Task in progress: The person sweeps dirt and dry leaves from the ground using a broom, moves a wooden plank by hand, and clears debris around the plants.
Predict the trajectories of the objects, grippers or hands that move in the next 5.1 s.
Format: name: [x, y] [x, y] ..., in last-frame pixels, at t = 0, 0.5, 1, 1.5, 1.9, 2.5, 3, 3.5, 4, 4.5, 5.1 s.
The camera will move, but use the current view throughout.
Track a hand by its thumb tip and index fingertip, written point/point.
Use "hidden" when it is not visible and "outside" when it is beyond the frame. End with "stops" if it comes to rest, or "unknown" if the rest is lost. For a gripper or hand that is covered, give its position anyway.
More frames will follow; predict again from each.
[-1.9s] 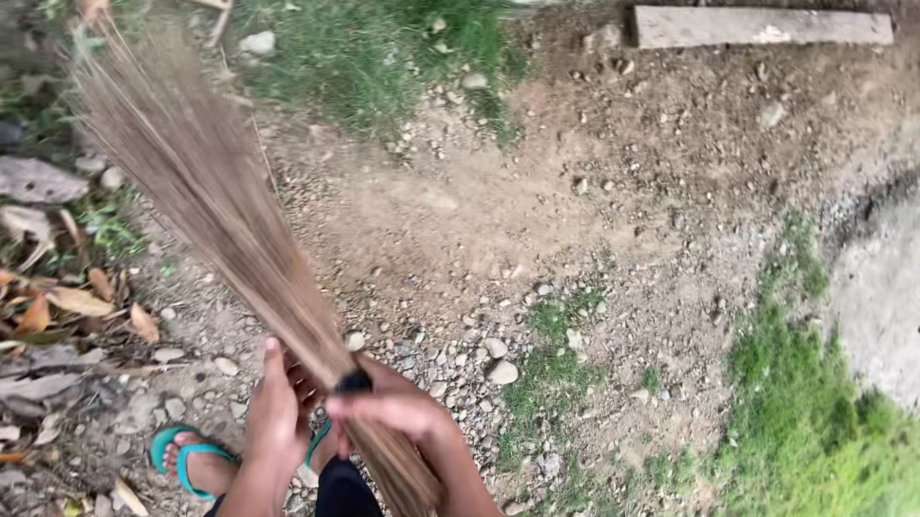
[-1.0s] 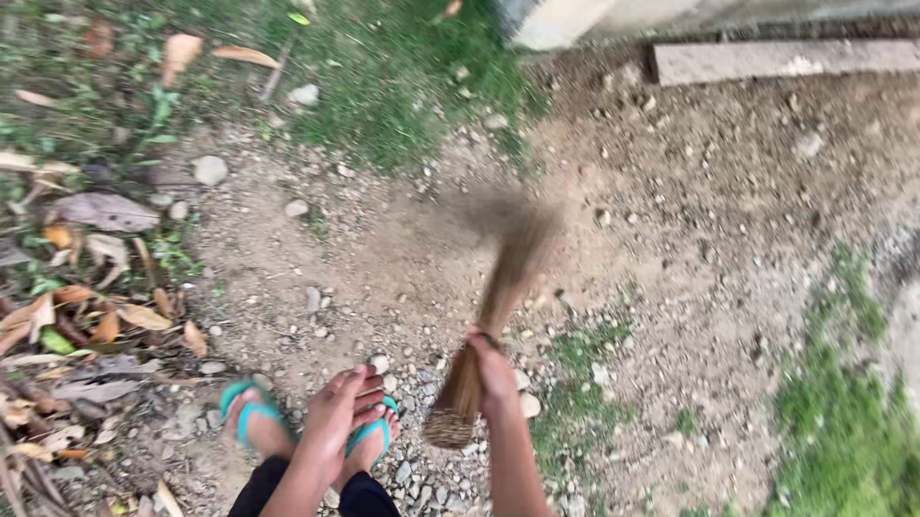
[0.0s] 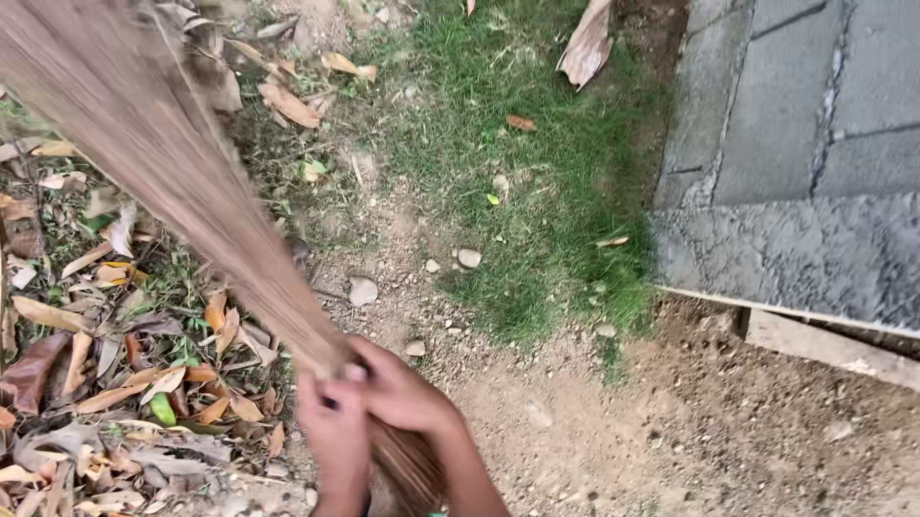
brown stick broom with black band: [244, 266] [417, 278] [554, 267] [585, 250] [548, 252] [648, 188] [642, 21] outside outside outside [646, 92]
left hand: [355, 372]/[322, 351] [496, 356]/[467, 344] [614, 345]/[574, 330] [642, 323]/[590, 310] [587, 288]/[541, 289] [657, 198]/[635, 214] [652, 65]/[615, 79] outside outside/[695, 30] outside/[537, 9] [569, 74]/[573, 99]
right hand: [334, 383]/[334, 343] [473, 354]/[464, 348] [589, 339]/[570, 337] [609, 322]/[586, 322] [562, 281]/[542, 280] [637, 201]/[616, 205] [644, 89]/[626, 96] [633, 3]/[609, 2] [702, 41]/[678, 62] [524, 1]/[511, 9] [654, 92]/[634, 106]

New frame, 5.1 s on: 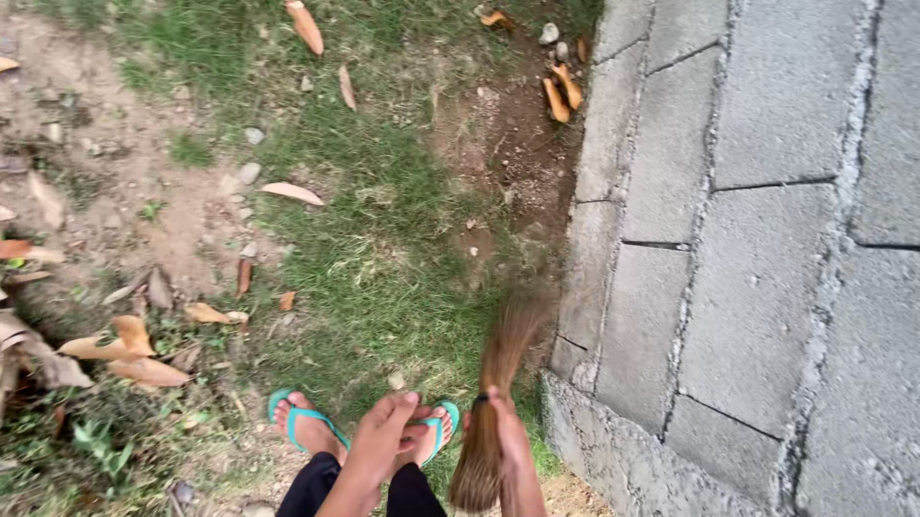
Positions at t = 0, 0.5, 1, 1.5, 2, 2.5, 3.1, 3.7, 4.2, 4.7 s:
brown stick broom with black band: [494, 381] [498, 334] [241, 331] [365, 202] [563, 151] [586, 92] [574, 21] outside [596, 23] [594, 44]
left hand: [410, 395]/[421, 404] [418, 374]/[427, 381] [263, 352]/[278, 376] [393, 220]/[383, 240] [517, 185]/[506, 191] [492, 155]/[493, 162] [512, 76]/[514, 89] outside outside/[607, 31] [628, 4]/[613, 45]
right hand: [498, 391]/[486, 388] [482, 349]/[479, 347] [263, 371]/[285, 335] [396, 228]/[399, 203] [556, 170]/[574, 152] [578, 96]/[586, 102] [576, 34]/[574, 49] outside [602, 34]/[583, 53] [599, 63]/[577, 78]

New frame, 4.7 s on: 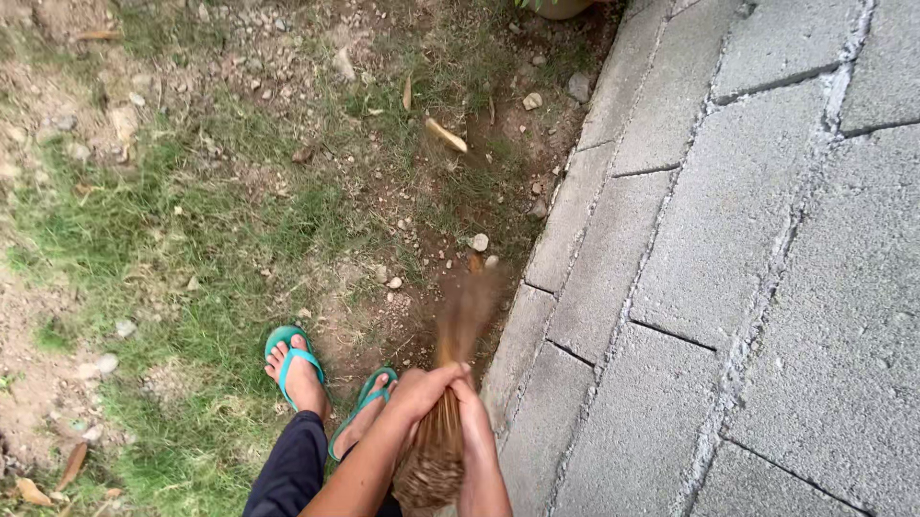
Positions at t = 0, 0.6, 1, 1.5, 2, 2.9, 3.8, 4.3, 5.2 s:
brown stick broom with black band: [450, 366] [410, 312] [497, 277] [444, 106] [293, 18] outside outside outside outside
left hand: [464, 372]/[454, 391] [435, 359]/[416, 361] [492, 285]/[483, 305] [400, 194]/[398, 197] [330, 151]/[343, 159] [309, 57]/[324, 65] outside outside outside
right hand: [460, 376]/[449, 365] [431, 370]/[427, 342] [491, 301]/[480, 294] [459, 175]/[467, 160] [401, 100]/[392, 68] outside outside outside outside

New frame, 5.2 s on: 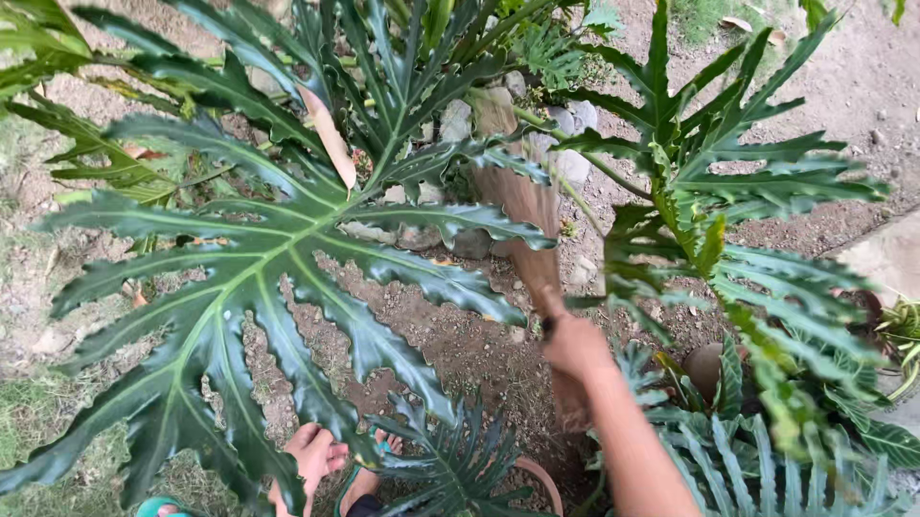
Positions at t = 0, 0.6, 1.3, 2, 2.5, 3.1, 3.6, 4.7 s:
brown stick broom with black band: [538, 266] [540, 289] [575, 340] [454, 380] [294, 396] outside outside outside
left hand: [330, 433]/[334, 430] [323, 437]/[323, 438] [311, 433]/[306, 423] [288, 473]/[289, 459] [160, 514]/[179, 507] outside/[9, 490] outside outside
right hand: [547, 350]/[547, 303] [557, 343]/[543, 291] [559, 353]/[576, 340] [445, 396]/[471, 391] [279, 427]/[287, 421] outside outside outside

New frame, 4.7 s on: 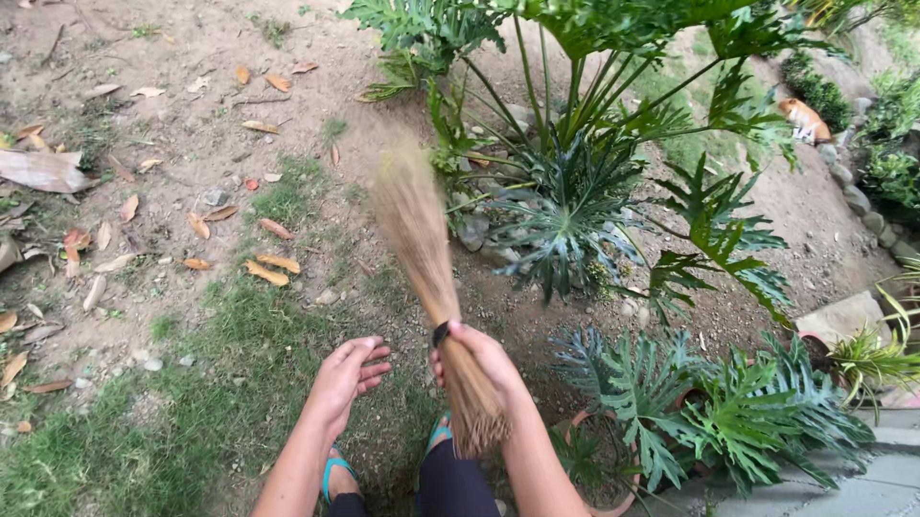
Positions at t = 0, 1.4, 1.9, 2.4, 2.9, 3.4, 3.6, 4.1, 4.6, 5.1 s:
brown stick broom with black band: [436, 294] [404, 255] [478, 289] [349, 180] [488, 203] [462, 199] [477, 211] [427, 205] [444, 231] [281, 160]
left hand: [366, 344]/[379, 342] [374, 273]/[376, 283] [414, 277]/[417, 284] [358, 212]/[343, 225] [361, 230]/[362, 239] [370, 232]/[372, 240] [374, 231]/[376, 239] [405, 209]/[409, 225] [389, 239]/[390, 249] [312, 202]/[304, 207]
right hand: [453, 325]/[441, 333] [403, 262]/[400, 271] [502, 328]/[510, 325] [396, 227]/[395, 205] [487, 213]/[479, 221] [467, 210]/[462, 222] [480, 236]/[477, 241] [432, 229]/[434, 229] [445, 256]/[445, 261] [324, 203]/[323, 199]

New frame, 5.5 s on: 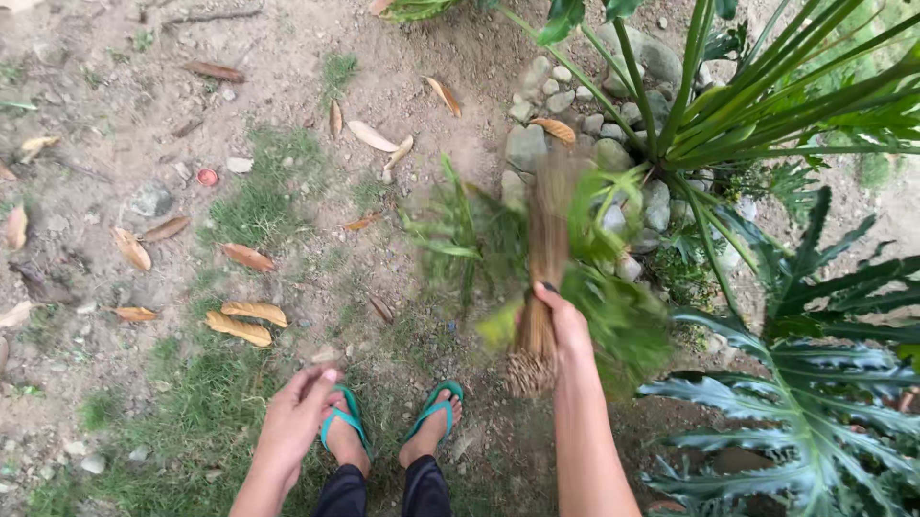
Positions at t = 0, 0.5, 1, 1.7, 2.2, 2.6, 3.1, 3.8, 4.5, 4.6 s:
brown stick broom with black band: [546, 266] [497, 297] [399, 268] [565, 297] [552, 296] [422, 293] [530, 214] [533, 208] [540, 262] [518, 275]
left hand: [331, 375]/[336, 365] [338, 388]/[339, 382] [314, 382]/[316, 381] [296, 372]/[300, 376] [326, 364]/[330, 362] [324, 377]/[324, 378] [313, 367]/[317, 368] [305, 372]/[308, 373] [282, 384]/[286, 383] [286, 383]/[292, 381]
right hand: [537, 287]/[528, 294] [516, 370]/[530, 336] [443, 377]/[454, 322] [546, 336]/[557, 336] [534, 354]/[555, 334] [463, 366]/[467, 332] [513, 252]/[529, 243] [539, 296]/[547, 279] [517, 287]/[529, 281] [508, 293]/[524, 286]

